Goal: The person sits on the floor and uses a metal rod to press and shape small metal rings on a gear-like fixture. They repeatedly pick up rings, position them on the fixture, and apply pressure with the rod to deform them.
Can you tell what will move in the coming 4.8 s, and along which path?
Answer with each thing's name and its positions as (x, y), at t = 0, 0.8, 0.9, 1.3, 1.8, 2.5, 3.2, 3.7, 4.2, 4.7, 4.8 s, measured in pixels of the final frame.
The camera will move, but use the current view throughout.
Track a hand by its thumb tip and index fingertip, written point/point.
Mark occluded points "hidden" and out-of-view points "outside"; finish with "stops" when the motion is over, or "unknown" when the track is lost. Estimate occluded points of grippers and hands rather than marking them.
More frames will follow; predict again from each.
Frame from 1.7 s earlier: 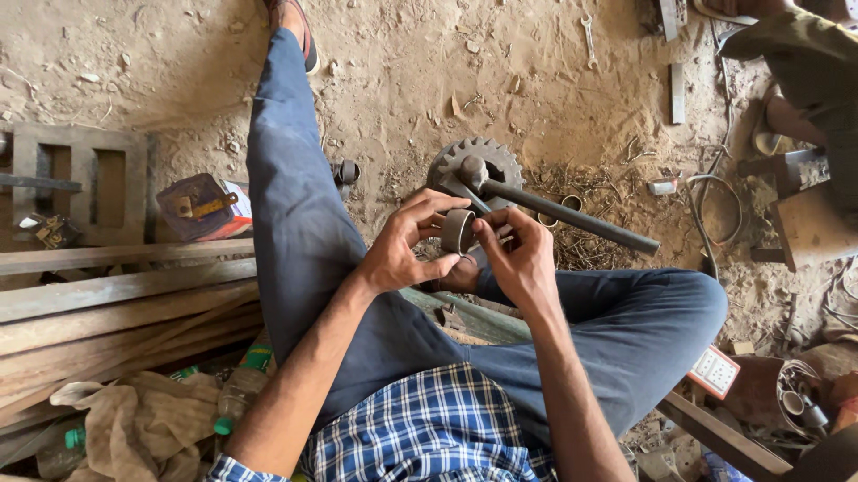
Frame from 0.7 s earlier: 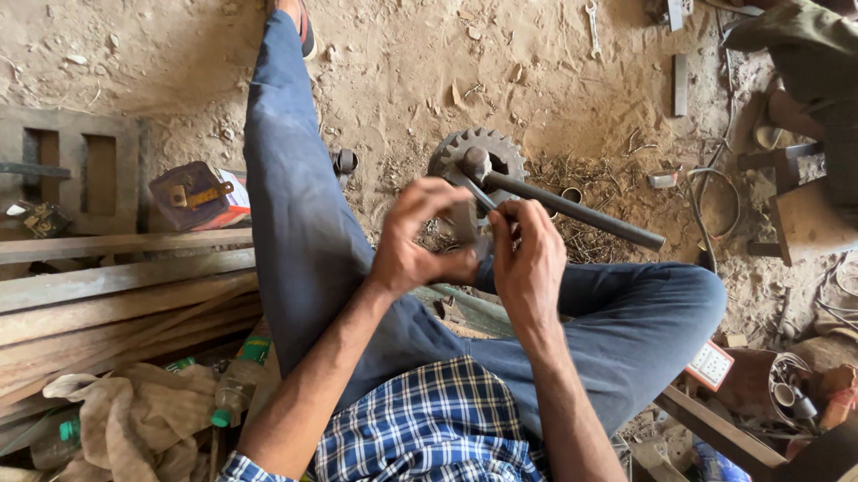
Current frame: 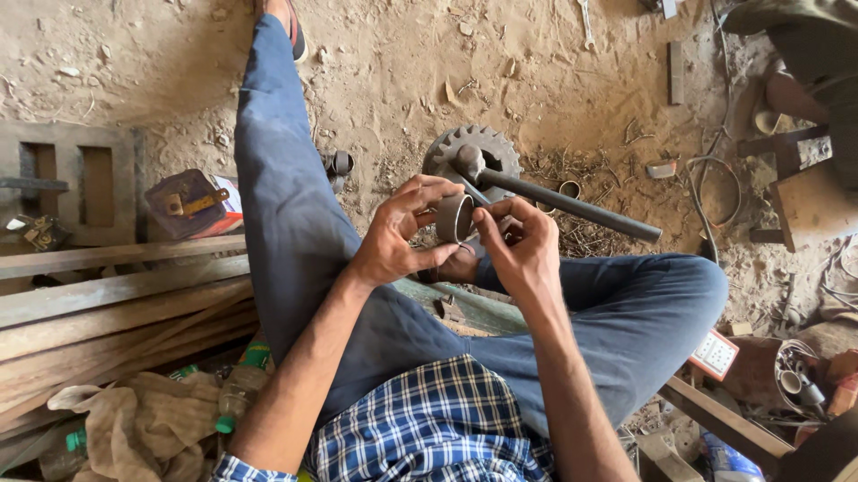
wide metal ring: (456, 218) (396, 177) (410, 186) (424, 208) (436, 246) (419, 227) (445, 229) (386, 200) (442, 218) stops
left hand: (455, 253)/(460, 189) (401, 204)/(395, 151) (399, 203)/(414, 163) (398, 207)/(433, 197) (423, 226)/(442, 222) (396, 215)/(430, 216) (423, 231)/(457, 219) (364, 191)/(408, 187) (417, 201)/(452, 210) (429, 208)/(457, 220) (432, 215)/(458, 217)
right hand: (478, 213)/(482, 218) (484, 226)/(484, 235) (481, 223)/(477, 229) (444, 244)/(445, 219) (450, 267)/(447, 265) (496, 224)/(493, 215) (462, 259)/(471, 247) (508, 232)/(513, 226) (458, 258)/(463, 238) (456, 250)/(452, 240) (450, 251)/(449, 234)

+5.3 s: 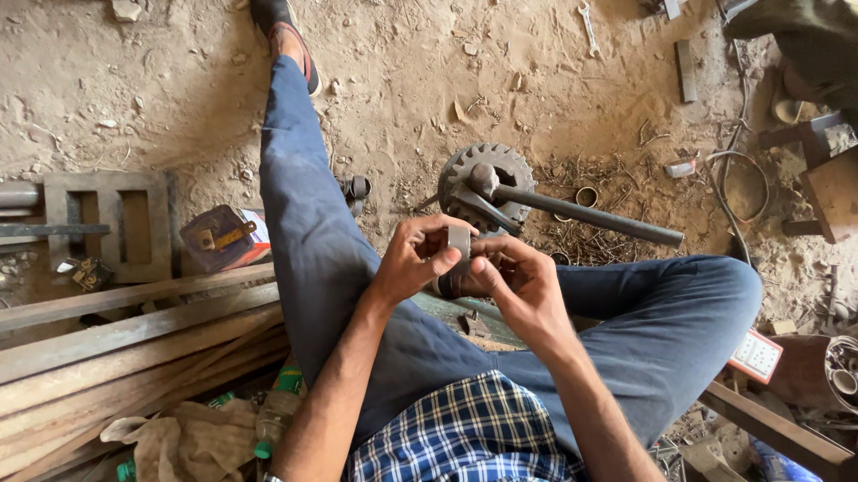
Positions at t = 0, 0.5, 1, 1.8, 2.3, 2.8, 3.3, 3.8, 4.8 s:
wide metal ring: (459, 249) (464, 252) (468, 241) (478, 244) (478, 240) (481, 253) (480, 249) (477, 243) (442, 227)
left hand: (462, 255)/(471, 237) (470, 270)/(475, 238) (473, 263)/(477, 215) (481, 270)/(481, 214) (485, 272)/(484, 211) (475, 281)/(493, 230) (473, 277)/(489, 228) (475, 269)/(487, 219) (416, 230)/(457, 206)
right hand: (476, 266)/(472, 257) (487, 264)/(479, 273) (489, 257)/(485, 262) (493, 255)/(486, 260) (495, 253)/(491, 258) (498, 261)/(491, 267) (497, 261)/(492, 271) (495, 254)/(494, 261) (501, 248)/(501, 231)

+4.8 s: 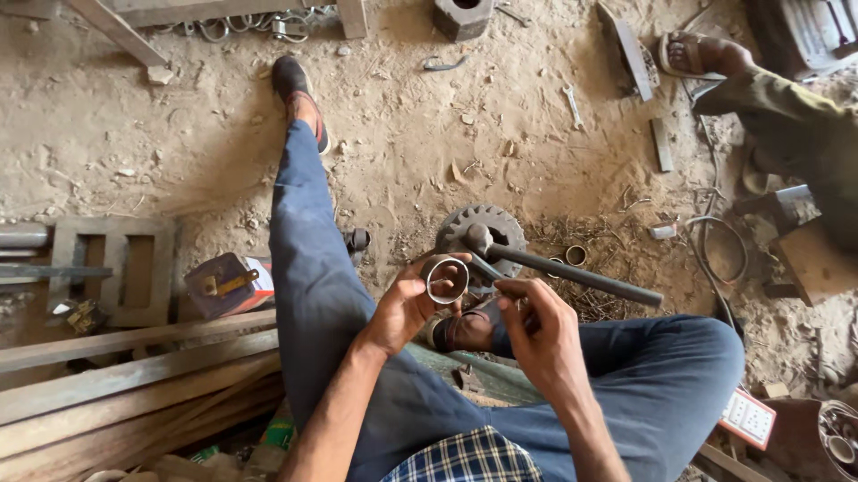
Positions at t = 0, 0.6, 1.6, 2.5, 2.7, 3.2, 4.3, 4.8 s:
wide metal ring: (446, 278) (466, 295) (472, 293) (476, 299) (479, 300) (460, 269) (450, 265) (460, 273)
left hand: (423, 281)/(461, 259) (456, 313)/(479, 277) (460, 320)/(477, 268) (460, 305)/(472, 279) (462, 310)/(475, 275) (435, 274)/(448, 248) (419, 257)/(451, 243) (446, 276)/(458, 258)
right hand: (502, 301)/(502, 285) (486, 290)/(494, 280) (493, 288)/(501, 277) (502, 291)/(501, 272) (501, 290)/(504, 273) (477, 310)/(482, 251) (491, 304)/(494, 251) (486, 301)/(481, 248)

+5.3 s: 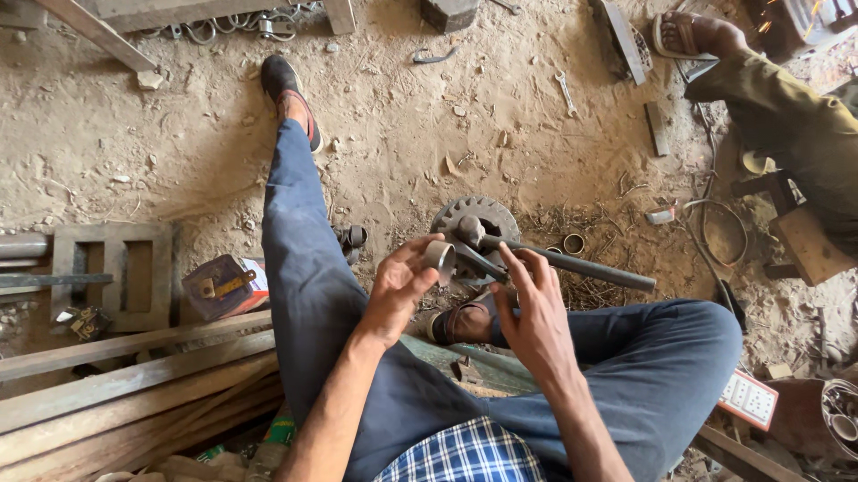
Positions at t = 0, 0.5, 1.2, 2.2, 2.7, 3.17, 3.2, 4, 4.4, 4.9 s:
wide metal ring: (438, 262) (425, 264) (436, 268) (441, 269) (444, 261) (450, 269) (451, 268) (480, 307) (473, 302) (479, 317)
flat-tipped steel chisel: (479, 261) (476, 265) (483, 285) (473, 277) (483, 264) stops
left hand: (437, 274)/(445, 237) (441, 275)/(420, 238) (453, 283)/(443, 245) (458, 280)/(441, 244) (465, 281)/(438, 242) (469, 288)/(451, 245) (469, 289)/(452, 245) (488, 329)/(495, 295) (486, 339)/(487, 281) (490, 346)/(498, 298)
right hand: (495, 287)/(502, 246) (487, 289)/(490, 259) (493, 305)/(492, 276) (480, 302)/(484, 270) (478, 280)/(477, 251) (481, 276)/(494, 258) (483, 277)/(496, 258) (491, 297)/(493, 293) (492, 303)/(493, 307) (490, 307)/(491, 308)

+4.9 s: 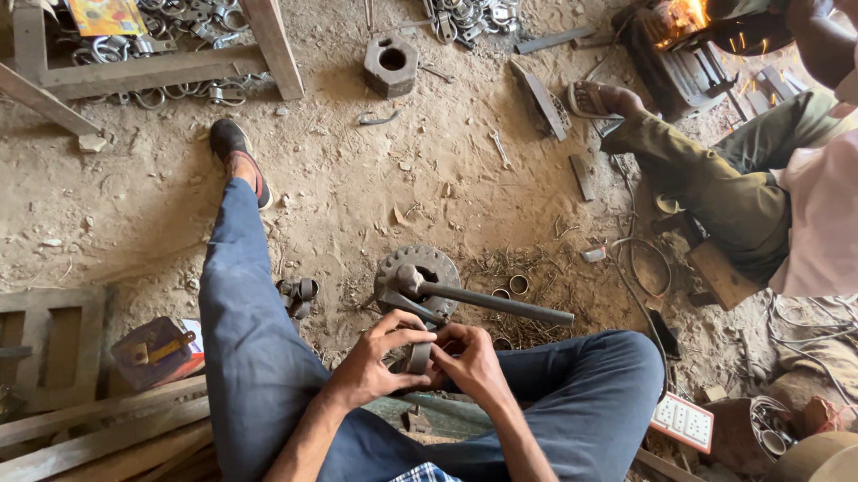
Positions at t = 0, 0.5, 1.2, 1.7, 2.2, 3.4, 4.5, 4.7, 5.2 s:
wide metal ring: (420, 357) (422, 356) (417, 353) (417, 351) (422, 345) (420, 346) stops
left hand: (429, 385)/(434, 338) (433, 385)/(435, 334) (431, 384)/(430, 332) (427, 383)/(428, 328) (429, 377)/(427, 324) (421, 366)/(420, 333) (425, 369)/(418, 327) (422, 367)/(414, 331) (430, 372)/(423, 321)
right hand: (431, 346)/(433, 347) (433, 345)/(430, 346) (429, 340)/(431, 337) (429, 345)/(427, 345) (434, 335)/(433, 329) stops

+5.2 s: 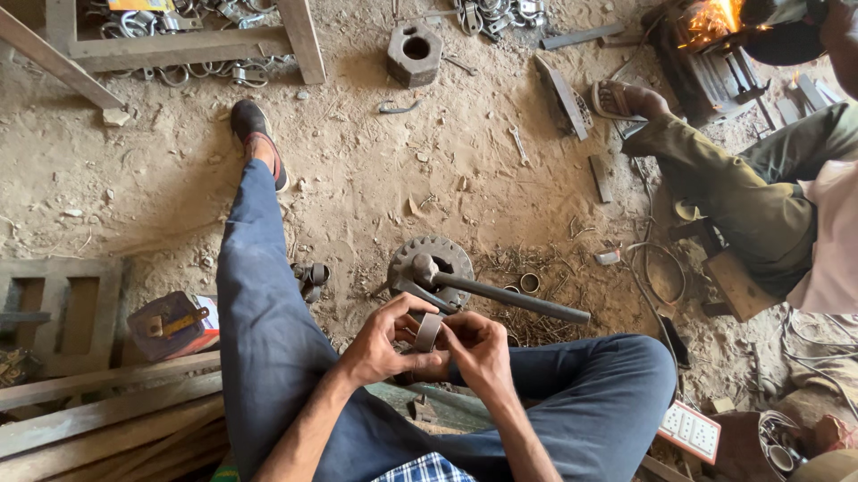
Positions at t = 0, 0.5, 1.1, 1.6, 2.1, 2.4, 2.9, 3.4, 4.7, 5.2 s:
left hand: (442, 361)/(438, 311) (438, 365)/(432, 320) (439, 362)/(434, 317) (425, 347)/(424, 315) (434, 350)/(437, 316) (436, 368)/(436, 312) (433, 352)/(433, 316) (421, 336)/(427, 319) (432, 361)/(431, 321) (437, 363)/(432, 317)

